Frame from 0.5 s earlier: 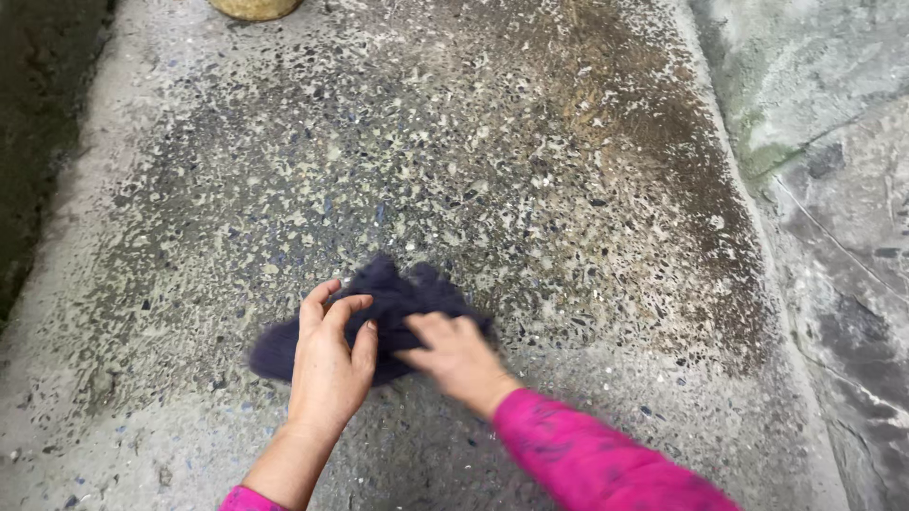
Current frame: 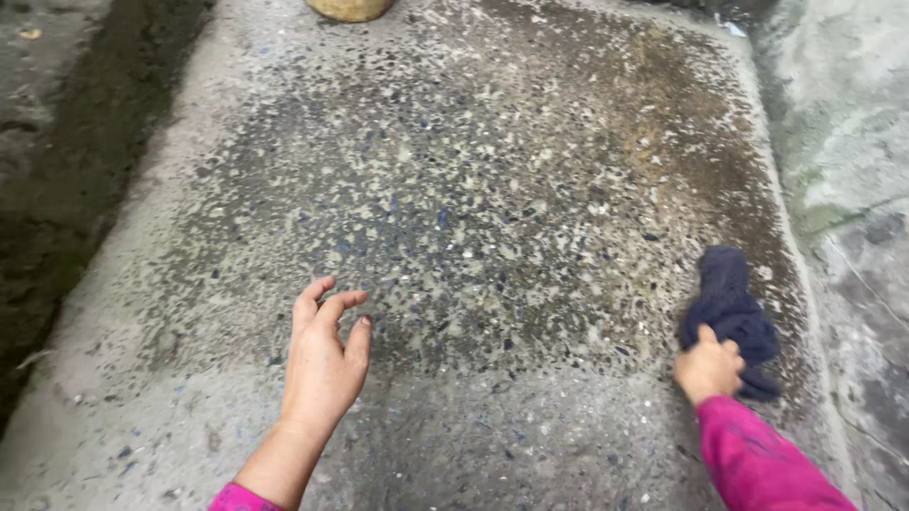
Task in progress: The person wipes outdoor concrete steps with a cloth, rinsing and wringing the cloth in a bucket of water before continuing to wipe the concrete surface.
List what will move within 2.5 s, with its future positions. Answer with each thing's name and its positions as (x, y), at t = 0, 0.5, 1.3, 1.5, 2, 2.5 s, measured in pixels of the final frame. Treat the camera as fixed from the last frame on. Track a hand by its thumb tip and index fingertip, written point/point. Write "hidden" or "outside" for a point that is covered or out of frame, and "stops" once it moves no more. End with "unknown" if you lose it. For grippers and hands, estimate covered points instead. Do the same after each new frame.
dark navy cloth: (729, 321) (349, 266) (667, 288) (564, 292) (513, 297) (710, 335)
left hand: (364, 321)/(361, 297) (309, 338)/(305, 317) (388, 326)/(384, 303) (416, 320)/(413, 294) (445, 321)/(443, 295) (455, 315)/(454, 294)
right hand: (679, 356)/(700, 323) (358, 332)/(330, 309) (626, 341)/(633, 307) (526, 335)/(516, 308) (569, 339)/(540, 317) (655, 372)/(659, 343)

